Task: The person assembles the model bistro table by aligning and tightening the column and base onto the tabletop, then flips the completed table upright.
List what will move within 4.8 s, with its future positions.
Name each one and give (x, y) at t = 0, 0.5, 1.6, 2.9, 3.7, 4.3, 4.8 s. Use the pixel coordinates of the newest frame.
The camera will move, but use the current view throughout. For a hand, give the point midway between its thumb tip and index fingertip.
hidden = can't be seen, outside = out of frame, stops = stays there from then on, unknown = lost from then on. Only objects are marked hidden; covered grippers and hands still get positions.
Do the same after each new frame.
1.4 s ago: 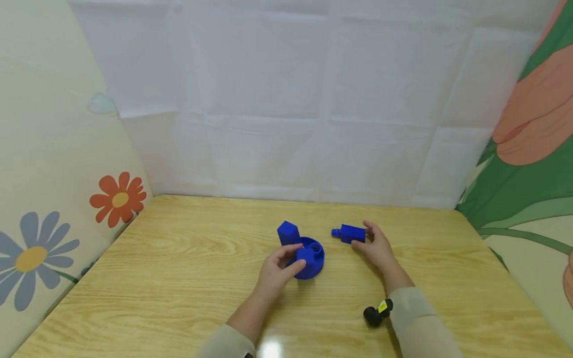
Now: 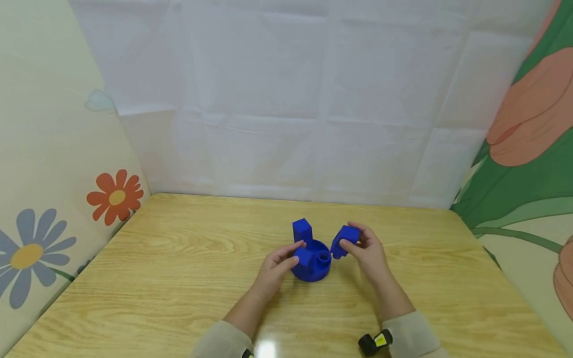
blue square leg with threaded tip: (345, 240) (333, 242) (331, 249) (329, 254) (322, 254) (320, 252) (322, 248)
right hand: (325, 232) (312, 233) (308, 241) (317, 247) (307, 247) (305, 241) (304, 240)

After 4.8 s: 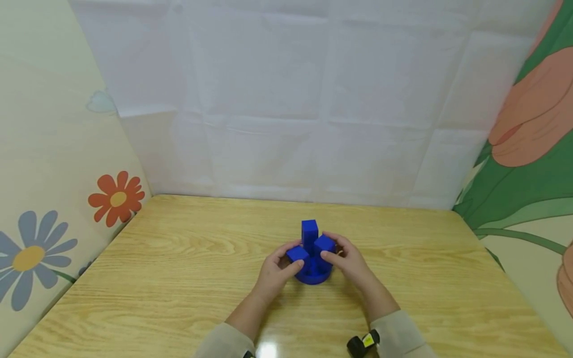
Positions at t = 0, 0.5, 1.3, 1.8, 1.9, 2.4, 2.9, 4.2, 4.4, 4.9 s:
right hand: (304, 242) (304, 240) (311, 239) (311, 240) (312, 240) (317, 243) (319, 249) (313, 245) stops

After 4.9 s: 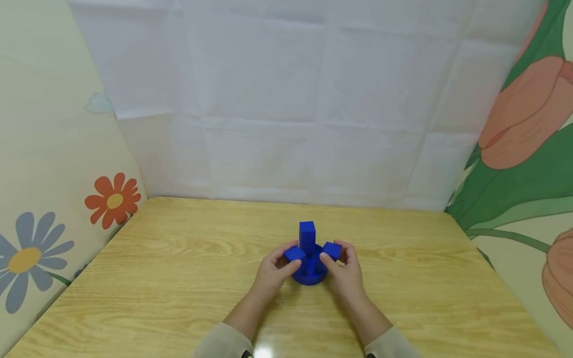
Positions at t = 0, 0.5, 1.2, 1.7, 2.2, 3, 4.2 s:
blue round stool seat with two legs: (308, 263) (309, 262) (313, 260) (315, 252) (311, 252) (307, 248) (311, 245)
blue square leg with threaded tip: (329, 254) (330, 253) (335, 251) (341, 243) (337, 242) (336, 245) (335, 271)
left hand: (280, 250) (281, 250) (277, 247) (289, 258) (288, 257) (284, 250) (294, 240)
right hand: (309, 245) (309, 248) (314, 246) (322, 238) (318, 238) (321, 238) (298, 238)

